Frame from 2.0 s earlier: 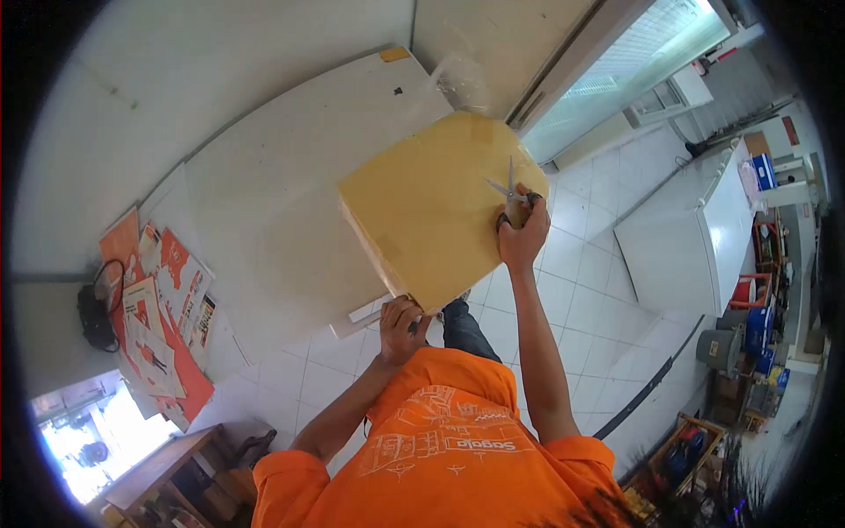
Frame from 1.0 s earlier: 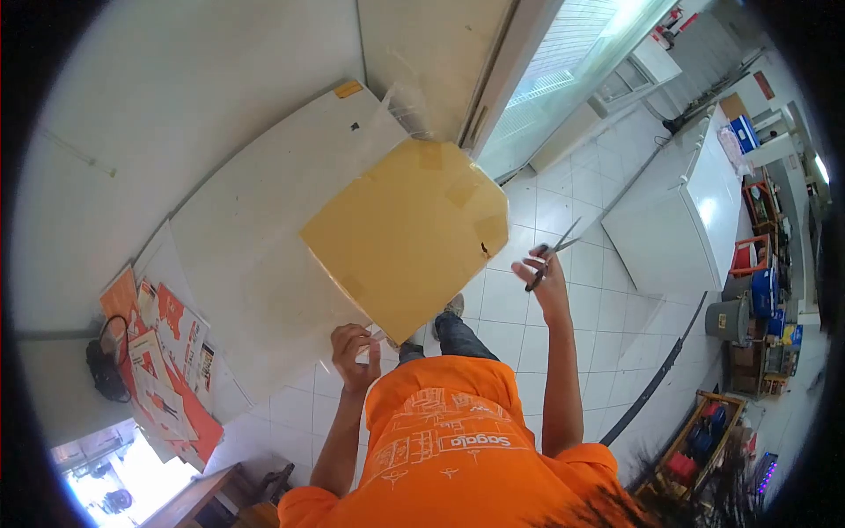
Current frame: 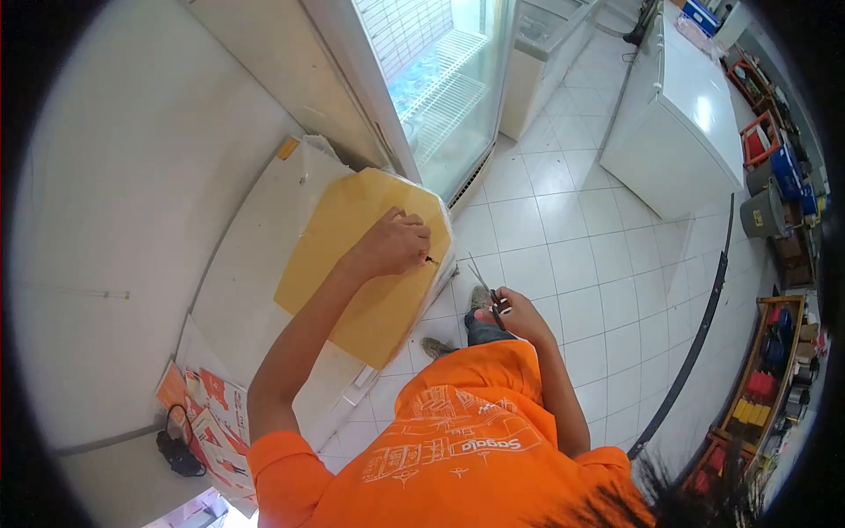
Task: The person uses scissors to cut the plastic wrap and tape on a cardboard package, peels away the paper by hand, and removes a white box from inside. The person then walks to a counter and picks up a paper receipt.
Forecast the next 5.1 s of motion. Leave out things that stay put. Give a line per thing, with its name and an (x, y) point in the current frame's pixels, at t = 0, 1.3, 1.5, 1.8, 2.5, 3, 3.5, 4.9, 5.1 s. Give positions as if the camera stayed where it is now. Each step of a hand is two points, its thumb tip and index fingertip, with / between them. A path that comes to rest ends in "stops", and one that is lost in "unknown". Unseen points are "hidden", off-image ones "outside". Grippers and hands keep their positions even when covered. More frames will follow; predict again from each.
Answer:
black-handled scissors: (490, 293) (489, 286) (486, 289) (482, 295) (480, 305) (484, 322) (452, 303) (417, 287) (414, 289)
brown wrapping paper: (359, 264) (362, 259) (359, 255) (359, 253) (357, 255) (360, 256) (357, 282) (367, 264) (369, 266)
left hand: (422, 262)/(419, 255) (410, 290)/(407, 282) (406, 289)/(409, 272) (402, 286)/(415, 275) (407, 285)/(413, 279) (404, 287)/(415, 281) (404, 278)/(409, 276) (297, 236)/(301, 251) (300, 236)/(304, 260)
right hand: (476, 315)/(496, 311) (477, 311)/(500, 307) (474, 317)/(495, 308) (472, 323)/(496, 313) (478, 338)/(502, 325) (482, 353)/(504, 337) (460, 329)/(481, 303) (434, 303)/(437, 263) (431, 306)/(434, 265)

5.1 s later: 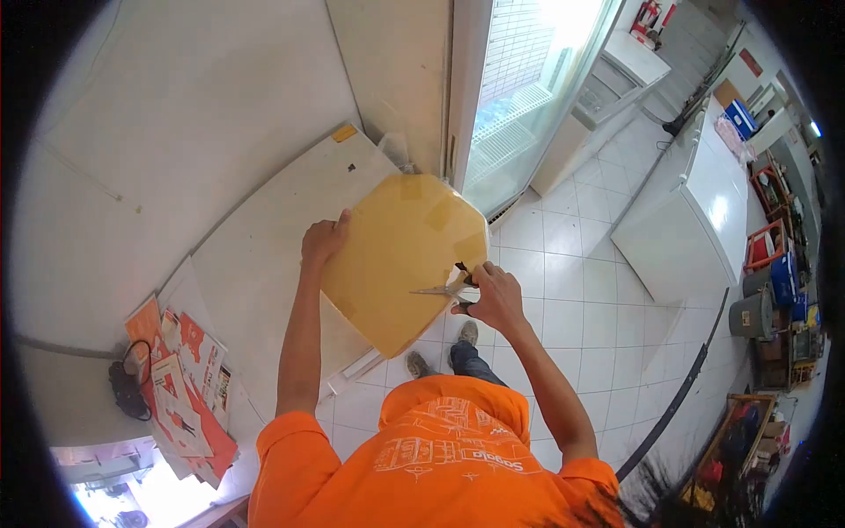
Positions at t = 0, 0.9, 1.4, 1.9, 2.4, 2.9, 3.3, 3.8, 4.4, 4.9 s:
black-handled scissors: (446, 290) (429, 298) (404, 306) (373, 295) (343, 285) (330, 277) (319, 271) (296, 241) (485, 305) (495, 332)
brown wrapping paper: (403, 261) (397, 259) (397, 258) (391, 254) (391, 254) (391, 254) (391, 254) (391, 254) (393, 261) (406, 244)
left hand: (348, 212)/(340, 237) (347, 213)/(339, 237) (345, 214)/(339, 236) (289, 204)/(315, 200) (281, 323)/(291, 312) (305, 342)/(315, 333) (308, 342)/(317, 334) (305, 343)/(303, 333) (348, 288)/(349, 276) (369, 261)/(364, 253)
right hand: (458, 310)/(470, 274) (441, 320)/(454, 286) (414, 325)/(430, 296) (381, 316)/(400, 290) (353, 302)/(368, 274) (341, 295)/(356, 268) (335, 283)/(345, 263) (296, 261)/(318, 245) (463, 321)/(488, 297) (473, 347)/(499, 332)

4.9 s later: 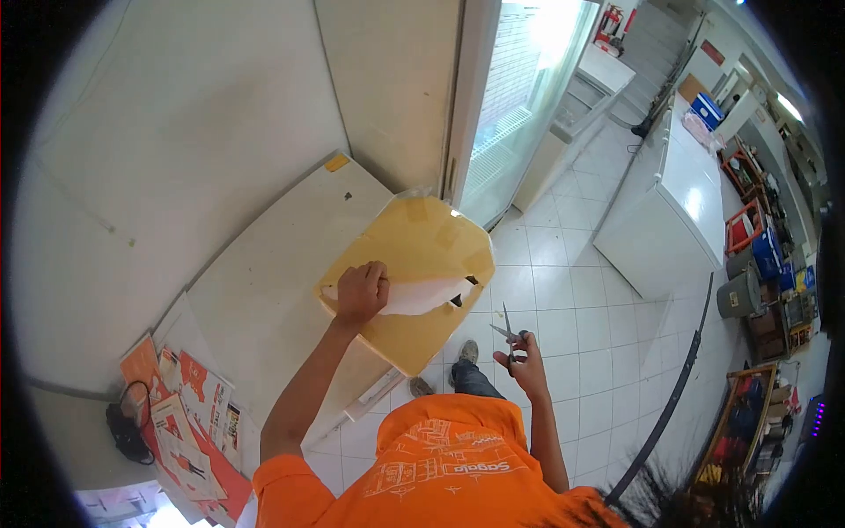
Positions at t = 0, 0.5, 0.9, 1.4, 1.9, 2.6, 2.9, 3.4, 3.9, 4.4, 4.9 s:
black-handled scissors: (511, 338) (501, 322) (476, 311) (514, 274) (492, 257) (479, 208) (476, 187) (496, 196) (535, 276) (541, 289) (549, 233)
brown wrapping paper: (416, 264) (415, 258) (416, 256) (422, 240) (413, 219) (425, 174) (431, 185) (416, 179) (409, 173) (407, 187) (412, 189)
left hand: (385, 283)/(381, 275) (429, 287)/(429, 270) (422, 283)/(426, 272) (426, 259)/(423, 255) (397, 187)/(392, 187) (464, 157)/(472, 152) (432, 180)/(427, 169) (486, 267)/(466, 256) (494, 274)/(456, 250) (477, 269)/(453, 253) (490, 246)/(476, 248)
right hand: (493, 355)/(513, 338) (489, 333)/(489, 348) (486, 309)/(470, 340) (523, 275)/(500, 297) (483, 274)/(505, 255) (470, 223)/(492, 204) (463, 196)/(478, 186) (487, 207)/(496, 199) (526, 288)/(536, 285) (530, 299)/(539, 297) (549, 246)/(553, 238)

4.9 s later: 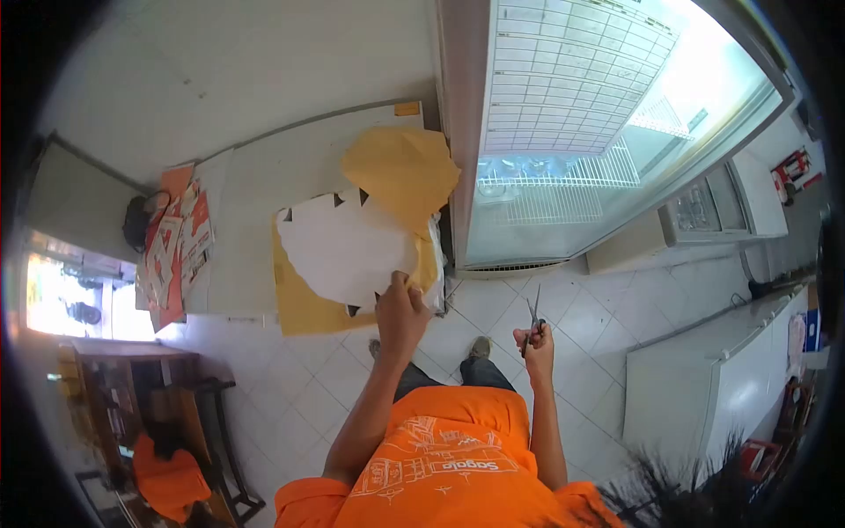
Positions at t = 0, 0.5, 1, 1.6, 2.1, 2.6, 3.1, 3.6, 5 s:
black-handled scissors: (533, 323) (523, 310) (496, 284) (500, 307) (461, 325) (432, 334) (417, 325) (403, 318) (398, 314)
brown wrapping paper: (403, 178) (400, 177) (401, 185) (398, 192) (400, 191) (390, 196) (394, 191) (381, 195) (417, 186)
left hand: (421, 289)/(406, 281) (438, 284)/(429, 281) (453, 314)/(452, 307) (324, 315)/(328, 298) (324, 323)/(322, 313) (329, 330)/(325, 319) (340, 375)/(336, 363) (303, 293)/(273, 272) (283, 248)/(294, 253)
right hand: (521, 336)/(531, 332) (508, 327)/(523, 322) (482, 299)/(498, 295) (481, 317)/(498, 312) (447, 334)/(462, 328) (411, 330)/(429, 324) (401, 329)/(417, 316) (392, 320)/(404, 312) (390, 317)/(405, 304)

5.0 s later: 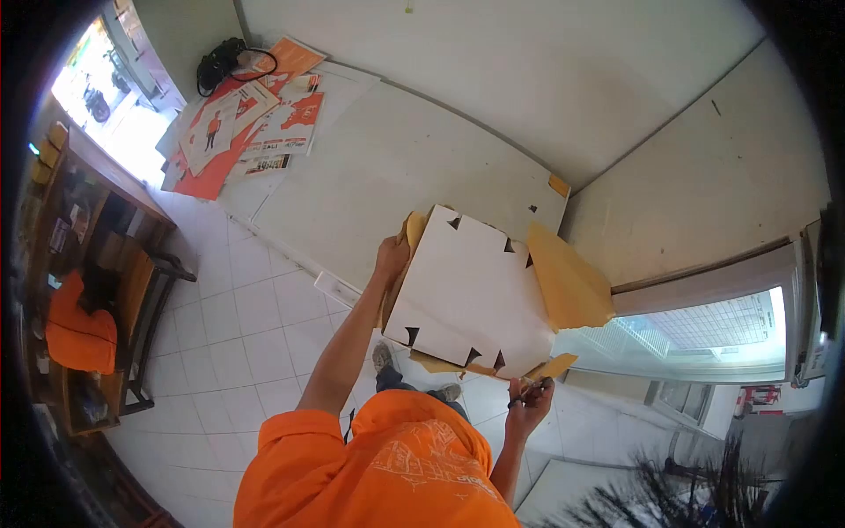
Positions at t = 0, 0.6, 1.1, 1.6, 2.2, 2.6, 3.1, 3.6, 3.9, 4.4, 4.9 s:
black-handled scissors: (531, 388) (524, 384) (520, 362) (516, 360) (496, 345) (479, 316) (381, 182) (366, 223) (357, 223) stops
brown wrapping paper: (568, 282) (565, 283) (565, 288) (561, 286) (405, 245) (398, 251) (393, 260) (353, 279) (376, 274) (377, 282) (429, 385)
left hand: (407, 234)/(408, 244) (431, 205)/(429, 209) (428, 210)/(425, 219) (418, 238)/(403, 253) (405, 253)/(394, 267) (389, 270)/(392, 285) (384, 269)/(393, 275) (369, 336)/(363, 316) (389, 347)/(383, 339) (379, 352)/(380, 350) (409, 373)/(409, 362)
right hand: (513, 382)/(533, 380) (501, 375)/(529, 363) (494, 359)/(518, 353) (491, 358)/(511, 351) (473, 340)/(493, 337) (462, 316)/(480, 310) (379, 202)/(395, 180) (377, 242)/(383, 212) (373, 284)/(378, 269) (463, 381)/(474, 361) (468, 388)/(467, 385)

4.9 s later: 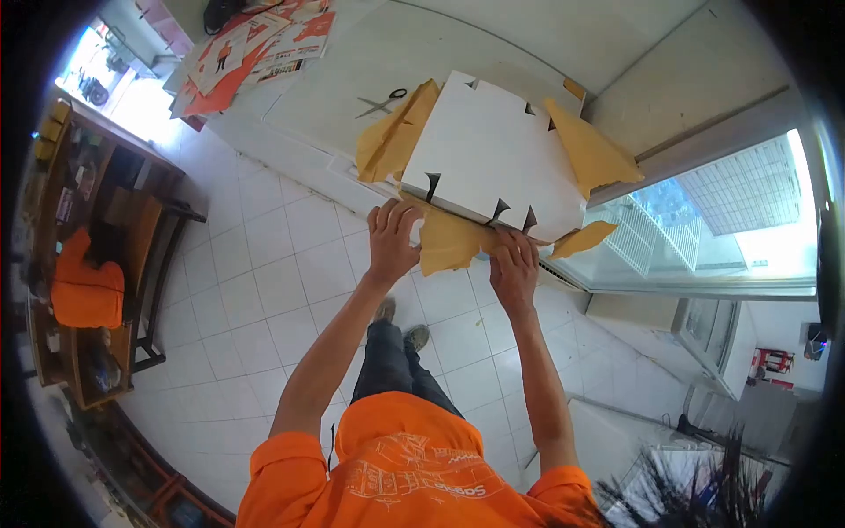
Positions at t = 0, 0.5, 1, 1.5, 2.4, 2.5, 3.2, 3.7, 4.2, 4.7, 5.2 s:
brown wrapping paper: (453, 239) (453, 245) (454, 241) (435, 241) stops
left hand: (429, 230)/(429, 212) (446, 249)/(450, 232) (409, 224)/(389, 206) (410, 203)/(406, 207) (387, 242)/(384, 236) (385, 270)/(380, 265) (364, 362)/(361, 361) (364, 369)/(362, 369) stops
right hand: (497, 250)/(496, 244) (486, 257)/(484, 260) (486, 252)/(482, 256) (466, 259)/(480, 249) (436, 200)/(418, 167) (430, 197)/(411, 166) (442, 191)/(428, 162) (441, 189)/(433, 165) (431, 195)/(420, 164) (427, 194)/(417, 163) unknown

